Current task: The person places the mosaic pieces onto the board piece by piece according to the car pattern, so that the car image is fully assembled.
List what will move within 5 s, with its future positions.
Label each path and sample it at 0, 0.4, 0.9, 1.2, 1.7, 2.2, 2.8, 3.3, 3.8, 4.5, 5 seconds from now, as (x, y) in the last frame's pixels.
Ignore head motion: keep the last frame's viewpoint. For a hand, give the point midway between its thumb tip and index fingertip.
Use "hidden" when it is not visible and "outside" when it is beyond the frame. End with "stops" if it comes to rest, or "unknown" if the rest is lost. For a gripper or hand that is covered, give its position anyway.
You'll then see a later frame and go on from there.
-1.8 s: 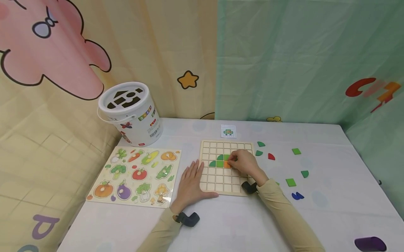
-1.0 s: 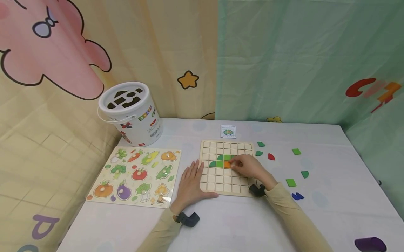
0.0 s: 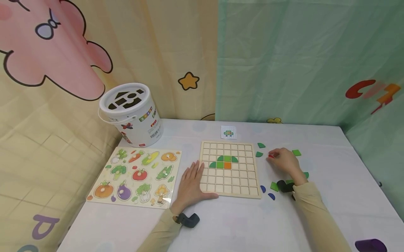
red quarter-circle tile: (271, 157) (272, 158) (273, 160) (274, 161) (245, 163) (235, 164) stops
right hand: (269, 157) (270, 159) (273, 164) (272, 163) (245, 166) (234, 166) (235, 166) (236, 167) (237, 169) (258, 147) (261, 145)

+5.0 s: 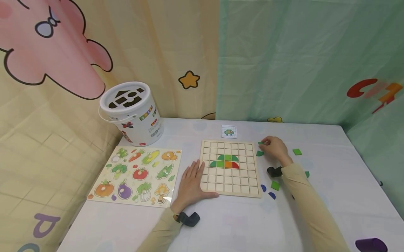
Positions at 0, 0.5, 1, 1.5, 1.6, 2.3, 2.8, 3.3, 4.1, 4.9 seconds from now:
dark green quarter-circle tile: (261, 143) (263, 145) (262, 146) (248, 158) (246, 160) (243, 165) stops
right hand: (261, 144) (265, 147) (261, 149) (249, 159) (247, 161) (243, 165) (243, 166) (246, 169) (287, 165) (299, 175)

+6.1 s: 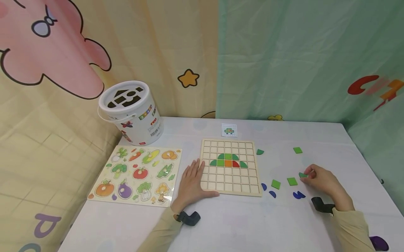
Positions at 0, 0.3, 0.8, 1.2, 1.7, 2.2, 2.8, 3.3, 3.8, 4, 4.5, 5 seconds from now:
dark green quarter-circle tile: (303, 175) (302, 175) (282, 168) (256, 167) (226, 168) (213, 170) stops
right hand: (305, 178) (304, 178) (284, 173) (257, 170) (227, 171) (212, 171) (212, 169) (213, 171) (215, 172) (217, 173) (240, 163) (274, 166)

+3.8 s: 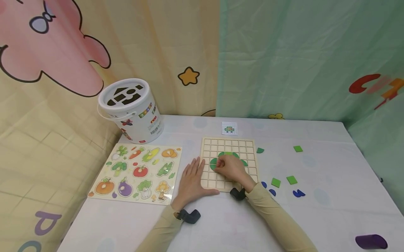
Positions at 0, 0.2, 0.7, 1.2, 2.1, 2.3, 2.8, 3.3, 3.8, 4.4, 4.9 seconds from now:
light green square tile: (292, 180) (292, 180) (292, 180) (292, 180) (288, 176) (286, 174) (283, 173) (261, 163) (232, 166) (220, 168) (221, 168)
right hand: (215, 170) (217, 171) (240, 162) (274, 165) (291, 179) (288, 178) (285, 175) (262, 165) (232, 167) (220, 168) (221, 168)

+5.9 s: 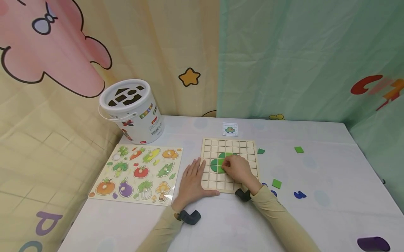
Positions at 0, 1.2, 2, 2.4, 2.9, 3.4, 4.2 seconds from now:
light green square tile: (299, 150) (299, 150) (299, 151) (298, 151) (297, 154) (295, 155) (257, 162)
right hand: (221, 168) (275, 156) (297, 153) (301, 152) (299, 157) (297, 157) (258, 164)

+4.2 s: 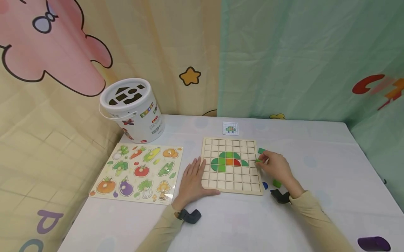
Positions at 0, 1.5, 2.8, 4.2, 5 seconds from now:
light green square tile: (258, 162) (229, 169) stops
right hand: (258, 164) (230, 168) (231, 172) (277, 185) (277, 183)

